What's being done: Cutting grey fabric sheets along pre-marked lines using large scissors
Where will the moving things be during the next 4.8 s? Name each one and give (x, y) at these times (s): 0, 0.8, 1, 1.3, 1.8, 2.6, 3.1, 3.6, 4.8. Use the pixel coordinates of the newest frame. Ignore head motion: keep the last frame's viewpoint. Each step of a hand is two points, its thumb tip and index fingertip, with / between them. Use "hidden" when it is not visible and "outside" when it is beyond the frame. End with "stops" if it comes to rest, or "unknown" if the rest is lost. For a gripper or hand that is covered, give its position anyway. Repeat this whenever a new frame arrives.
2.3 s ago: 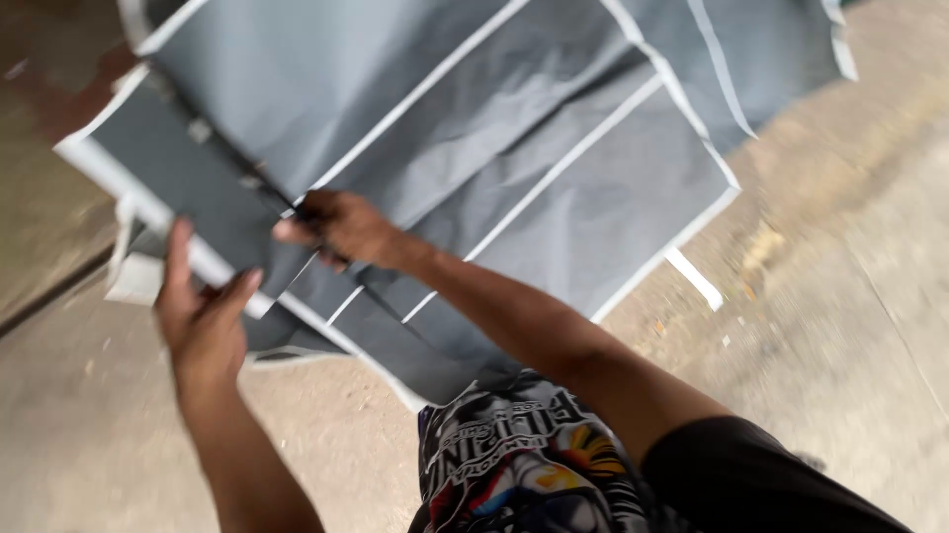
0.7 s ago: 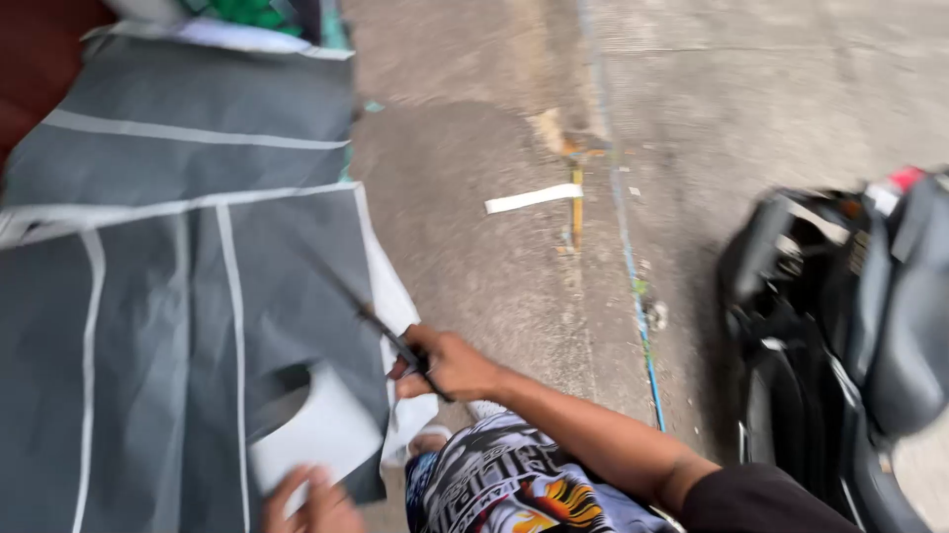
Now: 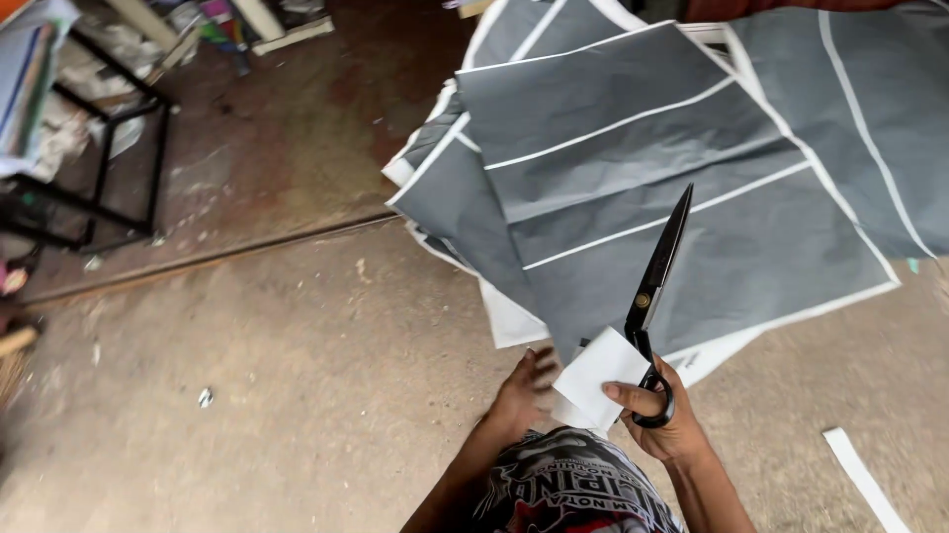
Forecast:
large black-handled scissors: (644, 301) (445, 349) (453, 339) (467, 358) (460, 366) (461, 374) (465, 376) (496, 390) (822, 442)
large grey sheet with white lines: (660, 192) (660, 192) (660, 192) (660, 192) (660, 192) (660, 192) (660, 192) (660, 192) (627, 178)
wide grey and white offcut: (601, 378) (447, 412) (414, 419) (412, 446) (408, 488) hidden hidden (18, 433) hidden
left hand: (528, 352)/(556, 350) (450, 427)/(456, 403) (412, 413)/(425, 407) (433, 451)/(442, 444) (407, 472)/(397, 464) (436, 443)/(425, 428) (391, 477)/(409, 431) (160, 437)/(130, 421) (532, 335)/(535, 313)
right hand: (604, 389)/(609, 363) (459, 400)/(467, 399) (468, 395)/(469, 391) (479, 404)/(490, 403) (483, 404)/(492, 404) (484, 414)/(493, 412) (477, 421)/(489, 422) (510, 442)/(514, 443) (809, 480)/(812, 499)

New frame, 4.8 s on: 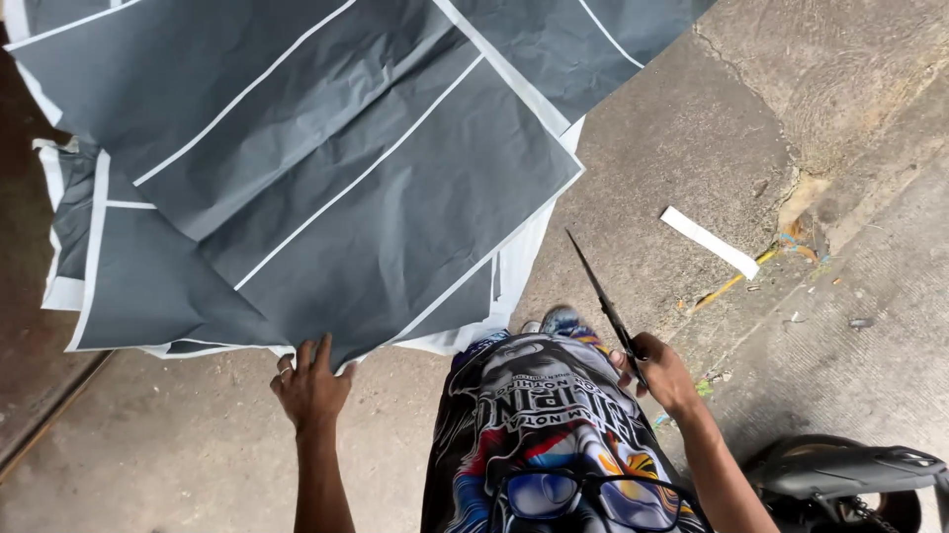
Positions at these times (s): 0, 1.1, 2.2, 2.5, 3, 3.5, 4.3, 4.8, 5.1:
large black-handled scissors: (608, 308) (592, 212) (503, 173) (478, 140) (427, 84) (364, 7) outside (422, 18) (424, 51)
large grey sheet with white lines: (319, 155) (346, 106) (311, 174) (291, 171) (284, 173) (268, 149) (280, 166) (293, 166) (290, 159)
left hand: (345, 359)/(331, 342) (538, 201)/(549, 189) (528, 250)/(534, 222) (520, 260)/(534, 232) (516, 301)/(536, 249) (520, 340)/(529, 268) (504, 300)/(505, 275) (491, 258)/(482, 253) (498, 187)/(414, 167)
right hand: (605, 353)/(618, 357) (608, 256)/(630, 261) (491, 182)/(519, 203) (467, 154)/(501, 180) (412, 98)/(438, 122) (346, 16)/(376, 40) outside (451, 57)/(464, 40) (467, 94)/(459, 95)

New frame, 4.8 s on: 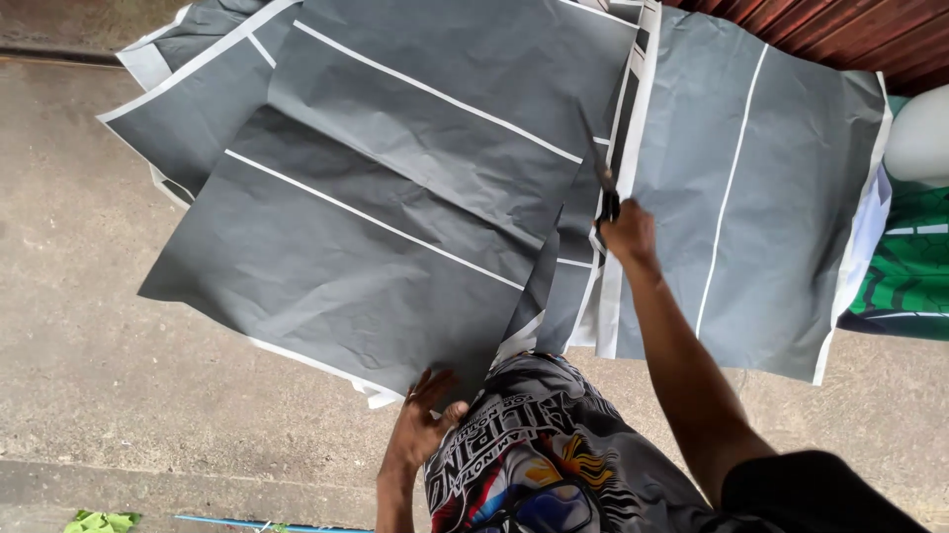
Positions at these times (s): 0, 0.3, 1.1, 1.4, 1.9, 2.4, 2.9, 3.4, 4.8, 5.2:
large black-handled scissors: (603, 175) (580, 209) (460, 289) (443, 297) (467, 298) (471, 294) (441, 311) (416, 314) (515, 380) (561, 406)
large grey sheet with white lines: (408, 178) (412, 178) (412, 178) (412, 178) (412, 178) (412, 178) (412, 178) (390, 200) (406, 151) (402, 147)
narrow grey and white offcut strip: (575, 230) (575, 230) (479, 324) (444, 309) (436, 402) (424, 364) (420, 374) (404, 382) hidden hidden
left hand: (463, 402)/(462, 375) (522, 374)/(485, 286) (437, 364)/(408, 334) (419, 409)/(431, 388) (423, 447)/(417, 442) (404, 414)/(387, 405) (390, 399)/(372, 404) (330, 400)/(361, 429) (345, 335)/(349, 337) (325, 331)/(326, 334)
right hand: (592, 219)/(612, 218) (573, 266)/(568, 260) (490, 369)/(488, 338) (460, 387)/(460, 366) (471, 368)/(475, 363) (482, 361)/(491, 349) (462, 377)/(468, 367) (446, 374)/(450, 363) (484, 434)/(497, 428) (517, 462)/(528, 448)

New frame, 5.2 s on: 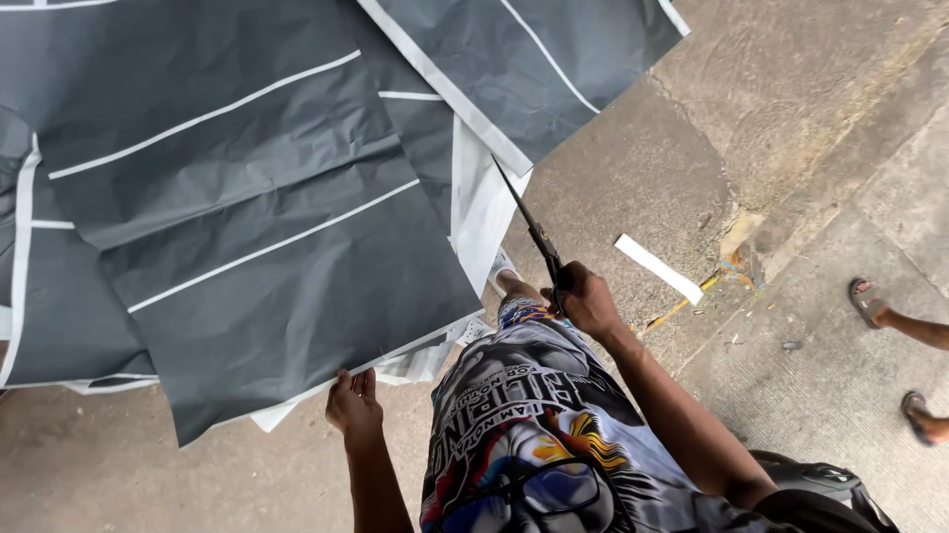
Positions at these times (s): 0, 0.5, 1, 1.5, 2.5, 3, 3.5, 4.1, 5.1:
large black-handled scissors: (540, 237) (483, 110) (402, 234) (425, 269) (494, 229) (498, 223) (491, 224) (514, 188) (628, 127)
large grey sheet with white lines: (252, 192) (252, 198) (425, 322) (425, 322) (425, 322) (425, 322) (445, 307) (292, 256) (330, 41)
smaller grey sheet with one white line: (541, 44) (531, 35) (459, 79) (393, 126) (243, 243) (248, 252) (247, 257) hidden outside
left hand: (343, 370)/(348, 373) (375, 366)/(378, 369) (381, 198)/(380, 212) (321, 237)/(324, 229) (355, 332)/(339, 359) (336, 359)/(331, 373) (352, 354)/(349, 363) (122, 217)/(82, 223) (387, 154)/(343, 130)
right hand: (551, 304)/(549, 288) (514, 152)/(514, 145) (470, 276)/(453, 252) (487, 292)/(466, 276) (522, 272)/(527, 261) (524, 271)/(529, 258) (515, 276)/(525, 262) (534, 238)/(542, 225) (631, 182)/(633, 182)

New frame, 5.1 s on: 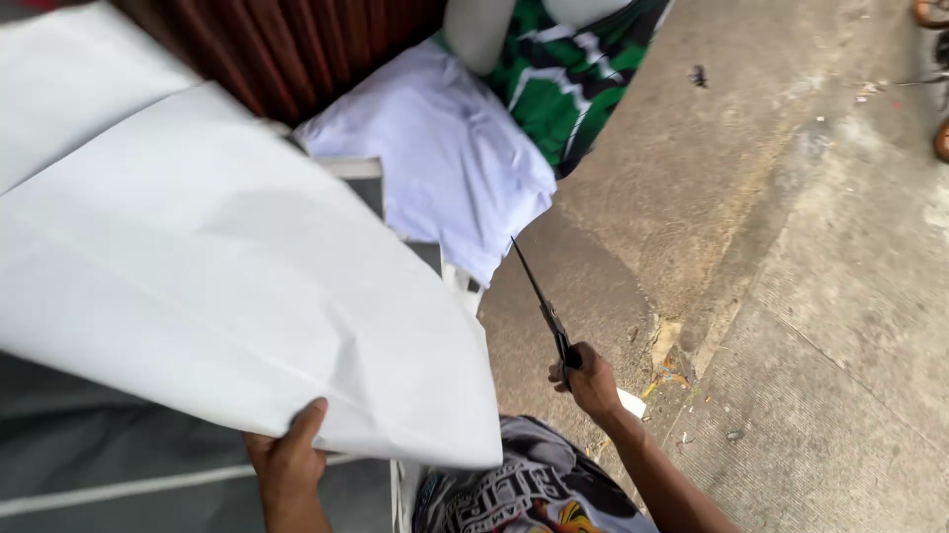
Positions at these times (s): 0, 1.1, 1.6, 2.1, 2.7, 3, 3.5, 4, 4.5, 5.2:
large black-handled scissors: (550, 315) (515, 307) (382, 258) (381, 333) (371, 384) (369, 385) (392, 371) (368, 400) (330, 346) (443, 316)
large grey sheet with white lines: (252, 281) (449, 179) stops
grey striped sheet with white border: (133, 452) (133, 452) (133, 452) (133, 452) (133, 452) (243, 367) (213, 378) outside (167, 508) (225, 422)
left hand: (314, 400)/(266, 373) (410, 265)/(437, 226) (263, 498)/(279, 405) outside outside outside outside outside outside (418, 443)/(419, 452)
right hand: (561, 367)/(563, 366) (537, 353)/(540, 347) (410, 287)/(419, 274) (404, 368)/(418, 355) (392, 425)/(397, 416) (390, 427)/(395, 415) (409, 413)/(413, 404) (375, 445)/(388, 428) (356, 386)/(368, 379) (468, 372)/(473, 360)

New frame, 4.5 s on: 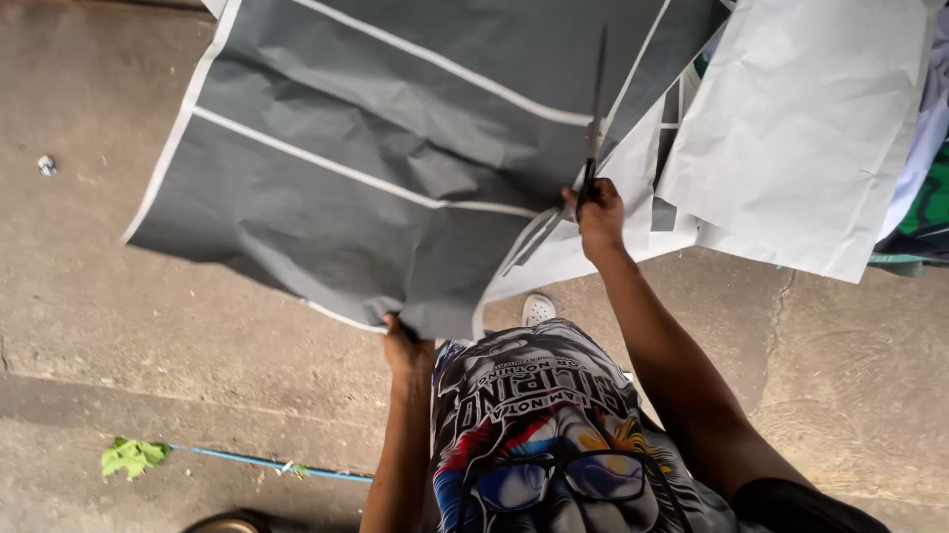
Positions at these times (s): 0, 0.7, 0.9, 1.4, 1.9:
large black-handled scissors: (593, 141) (706, 207) (712, 197) (719, 220) (718, 233)
grey striped sheet with white border: (400, 118) (476, 111) (483, 106) (489, 98) (505, 104)
left hand: (386, 307)/(394, 296) (552, 267)/(546, 272) (559, 261)/(558, 273) (600, 259)/(586, 258) (615, 266)/(597, 258)
right hand: (569, 186)/(580, 191) (667, 260)/(676, 260) (654, 251)/(682, 251) (664, 271)/(689, 268) (669, 267)/(691, 273)

